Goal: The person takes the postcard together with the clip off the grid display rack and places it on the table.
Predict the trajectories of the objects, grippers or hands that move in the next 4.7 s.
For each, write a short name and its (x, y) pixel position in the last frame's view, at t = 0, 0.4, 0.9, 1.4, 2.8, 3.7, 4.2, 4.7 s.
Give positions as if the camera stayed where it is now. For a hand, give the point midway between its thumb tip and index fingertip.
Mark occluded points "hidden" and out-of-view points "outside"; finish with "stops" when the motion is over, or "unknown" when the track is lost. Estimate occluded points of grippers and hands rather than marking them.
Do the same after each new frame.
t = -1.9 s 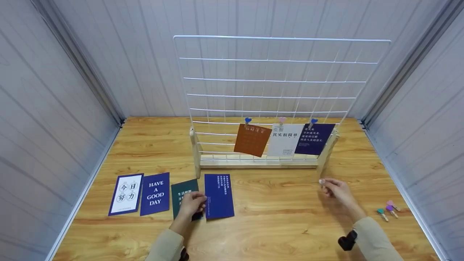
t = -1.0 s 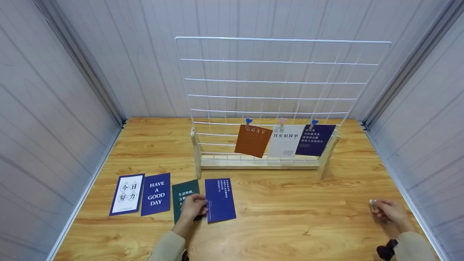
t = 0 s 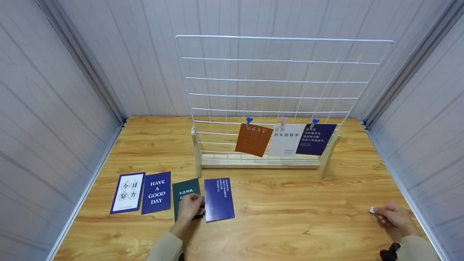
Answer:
left hand: (201, 196) (199, 189) (197, 167) (208, 161) (226, 152) (233, 145) (233, 143) (234, 140)
right hand: (371, 210) (371, 201) (359, 173) (339, 169) (290, 155) (265, 139) (257, 133) (252, 127)

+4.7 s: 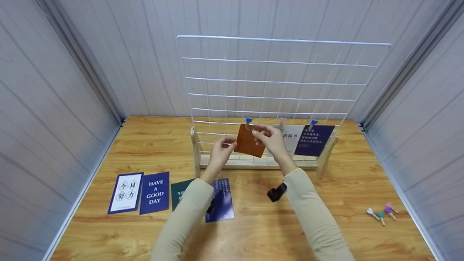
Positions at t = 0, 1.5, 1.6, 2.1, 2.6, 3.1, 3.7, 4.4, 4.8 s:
orange postcard: (251, 141) (250, 142) (250, 142) (250, 143) (250, 144) (250, 145) (250, 147) (247, 152) (248, 156)
blue heart clip: (249, 121) (249, 120) (249, 120) (248, 120) (248, 120) (248, 119) (249, 119) (251, 129) (257, 135)
right hand: (251, 128) (245, 118) (245, 118) (245, 118) (245, 118) (246, 117) (246, 117) (248, 127) (254, 133)

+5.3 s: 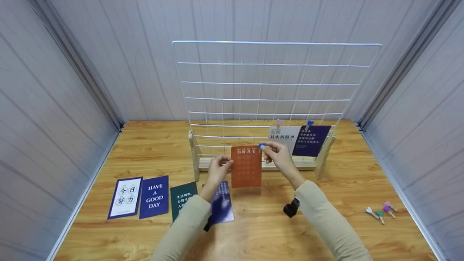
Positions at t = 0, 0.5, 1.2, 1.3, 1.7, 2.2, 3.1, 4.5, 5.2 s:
orange postcard: (246, 166) (249, 177) (249, 190) (249, 190) (249, 194) (247, 197) (248, 199) (252, 200) (252, 200)
blue heart clip: (262, 146) (268, 156) (284, 171) (288, 172) (313, 179) (346, 189) (358, 207) (357, 212) (357, 212)
left hand: (230, 159) (232, 169) (233, 181) (233, 182) (233, 186) (233, 187) (230, 189) (223, 163) (234, 156)
right hand: (259, 144) (265, 154) (280, 167) (284, 170) (310, 178) (343, 188) (356, 207) (351, 173) (329, 159)

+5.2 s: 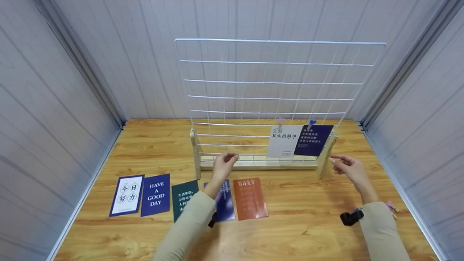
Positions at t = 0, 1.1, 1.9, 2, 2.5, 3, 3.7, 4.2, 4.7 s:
left hand: (236, 154) (253, 150) (261, 143) (262, 143) (266, 142) stops
right hand: (331, 158) (300, 146) (284, 123) (283, 123) (280, 120) (278, 119) stops

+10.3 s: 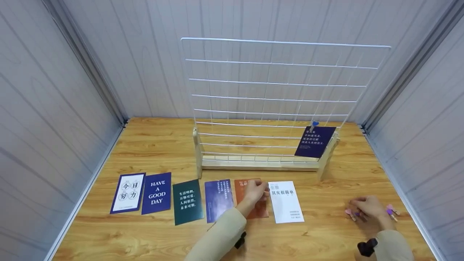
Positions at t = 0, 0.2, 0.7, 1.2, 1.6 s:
left hand: (265, 182) (265, 178) (268, 166) (278, 159) (285, 153)
right hand: (347, 200) (346, 188) (340, 165) (331, 147) (324, 135)

